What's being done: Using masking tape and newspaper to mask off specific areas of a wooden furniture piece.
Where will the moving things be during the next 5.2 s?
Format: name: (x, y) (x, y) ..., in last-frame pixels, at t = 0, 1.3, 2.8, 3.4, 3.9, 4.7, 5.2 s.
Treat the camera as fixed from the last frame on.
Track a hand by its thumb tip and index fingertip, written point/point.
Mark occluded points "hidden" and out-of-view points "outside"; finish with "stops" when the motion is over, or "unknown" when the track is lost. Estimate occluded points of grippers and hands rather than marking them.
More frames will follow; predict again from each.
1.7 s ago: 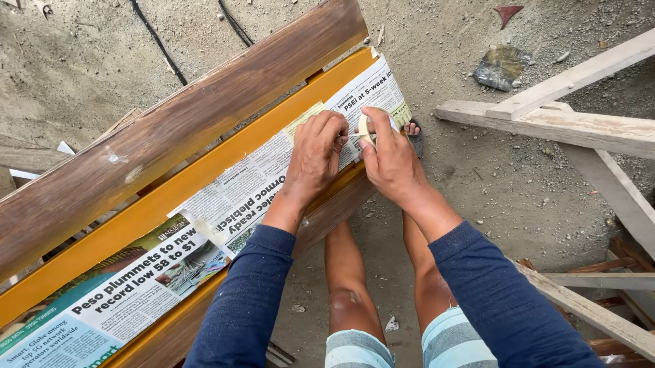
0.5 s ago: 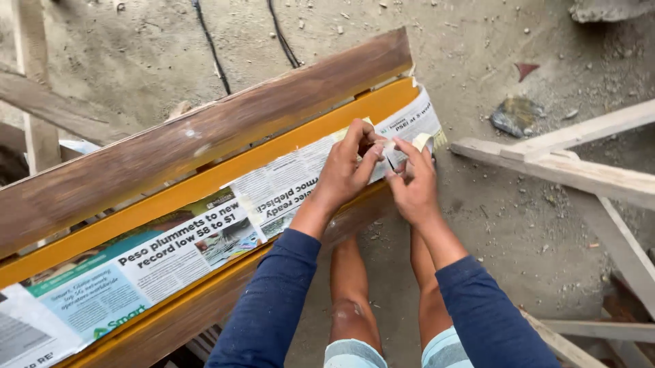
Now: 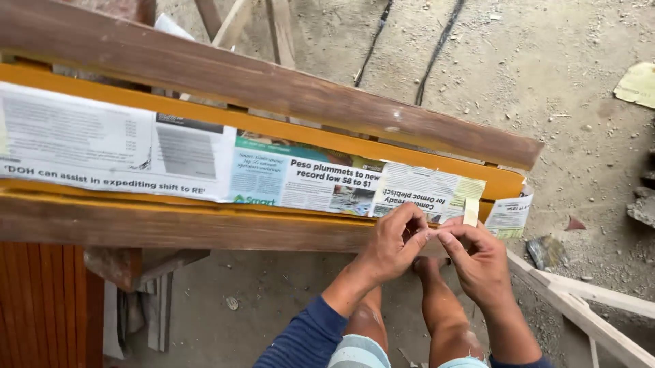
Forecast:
roll of masking tape: (471, 213) (495, 195) (485, 184) (482, 185) (482, 179) (479, 176) (485, 164)
short piece of masking tape: (431, 231) (434, 135) (460, 131) (462, 134) (461, 132) (468, 128) (471, 128)
left hand: (429, 231)/(420, 226) (412, 168)/(424, 131) (433, 163)/(458, 129) (433, 162)/(459, 131) (433, 163)/(458, 132) (436, 158)/(464, 128) (435, 158)/(468, 128)
right hand: (443, 238)/(440, 233) (445, 188)/(471, 172) (452, 190)/(462, 170) (450, 192)/(460, 171) (449, 186)/(457, 167) (453, 186)/(451, 167) (464, 183)/(453, 163)

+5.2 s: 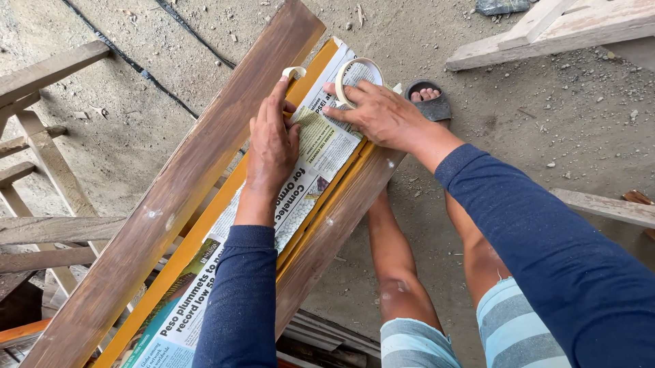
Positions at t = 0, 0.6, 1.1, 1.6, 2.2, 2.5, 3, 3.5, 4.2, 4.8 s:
roll of masking tape: (359, 81) (359, 85) (359, 92) (355, 96) (355, 97) (352, 99) (340, 110) (349, 110) (338, 114) (341, 116)
short piece of masking tape: (294, 71) (293, 72) (291, 72) (290, 75) (294, 79) (290, 82) (262, 160) (285, 178) hidden hidden
left hand: (295, 130)/(285, 78) (294, 127)/(285, 77) (295, 129)/(283, 78) (291, 127)/(280, 79) (296, 130)/(283, 84) (293, 133)/(279, 86) (294, 168)/(276, 155) (294, 175)/(283, 171) (315, 147)/(311, 139) (312, 143)/(296, 124)
right hand: (355, 119)/(324, 111) (353, 122)/(322, 112) (357, 124)/(319, 112) (339, 144)/(310, 120) (341, 143)/(311, 125) (339, 142)/(307, 124) (333, 155)/(304, 130) (338, 155)/(315, 130) (330, 166)/(308, 103) (330, 168)/(313, 104)

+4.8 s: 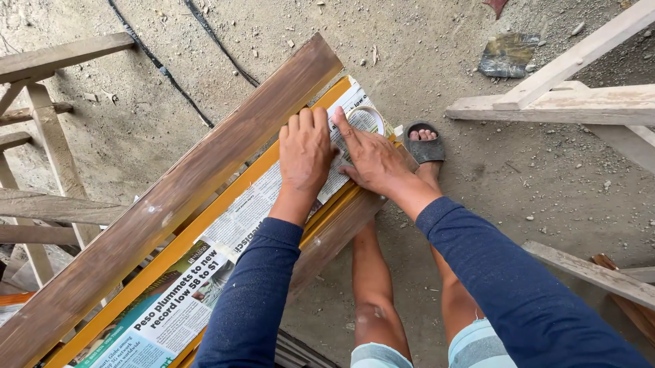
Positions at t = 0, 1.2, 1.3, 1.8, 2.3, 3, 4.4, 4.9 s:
roll of masking tape: (364, 124) (331, 158) (339, 186) outside outside outside (143, 284) (81, 354)
left hand: (333, 144)/(321, 122) (317, 219)/(292, 184) (292, 257)/(265, 232) outside outside outside (146, 280)/(147, 279) unknown
right hand: (342, 170)/(342, 106) (332, 186)/(332, 122) (346, 211)/(335, 148) outside outside outside outside outside

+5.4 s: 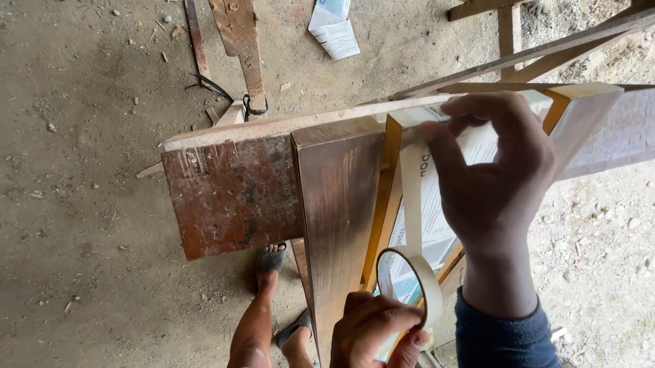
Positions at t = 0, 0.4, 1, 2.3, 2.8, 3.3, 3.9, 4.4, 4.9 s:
roll of masking tape: (434, 295) (466, 285) (414, 261) (394, 279) (389, 274) (390, 269) (381, 301) (379, 319) (370, 304)
right hand: (430, 125)/(455, 126) (463, 342)/(461, 295) (398, 305)/(426, 285) (401, 265)/(402, 235) (397, 259)/(399, 230) (395, 255)/(397, 224) (385, 289)/(387, 241) (388, 312)/(388, 265) (379, 290)/(381, 244)

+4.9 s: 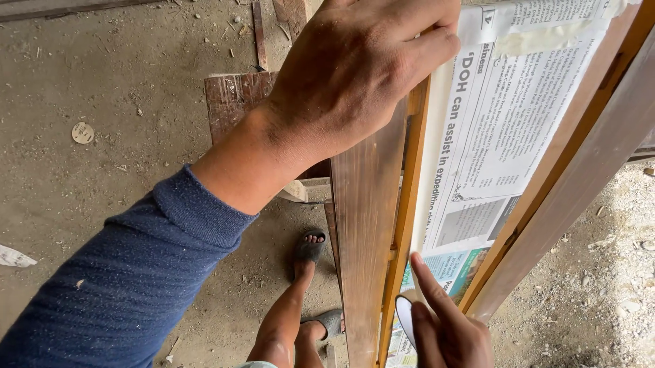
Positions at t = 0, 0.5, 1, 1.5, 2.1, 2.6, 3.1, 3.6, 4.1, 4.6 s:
roll of masking tape: (411, 321) (416, 350) (425, 324) (416, 293) (410, 287) (409, 279) (414, 281) (406, 277) (402, 267) (403, 265)
left hand: (430, 46)/(436, 51) (439, 48)/(443, 58) (453, 57)/(446, 60) (439, 52)/(472, 26) (459, 79)/(462, 40) unknown
right hand: (421, 307)/(423, 261) (433, 345)/(429, 294) (427, 308)/(433, 258) (406, 278)/(418, 233) (400, 272)/(416, 228) (397, 268)/(411, 226) (398, 270)/(417, 225) (391, 267)/(416, 225) (389, 258)/(412, 217) (388, 256)/(408, 214)

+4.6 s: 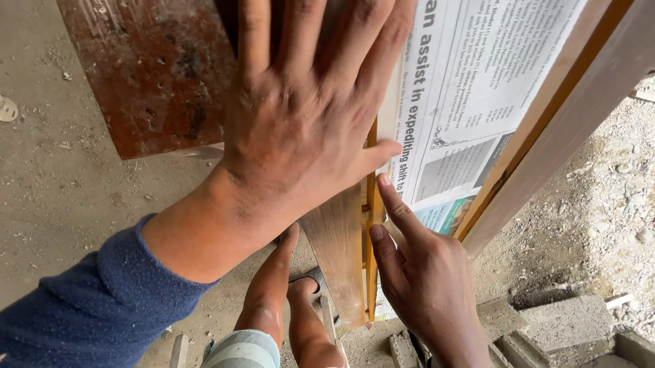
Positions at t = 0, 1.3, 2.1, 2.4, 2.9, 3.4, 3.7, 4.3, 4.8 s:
roll of masking tape: (390, 233) (424, 250) hidden hidden hidden hidden (407, 246) (403, 266) (401, 282)
left hand: (384, 141)/outside (418, 145)/(424, 122) (456, 170)/(464, 156) (441, 175)/(448, 161) (431, 140)/(428, 131) (428, 143)/(416, 138) (419, 160)/(402, 158) (343, 214)/(347, 193) (295, 231)/(327, 177)
right hand: (372, 227)/(387, 173) (420, 249)/(423, 215) (409, 245)/(412, 254) (408, 240)/(408, 238) (421, 238)/(420, 246) (418, 232)/(415, 226) (397, 240)/(407, 207) (389, 257)/(389, 210) (387, 279)/(378, 233)

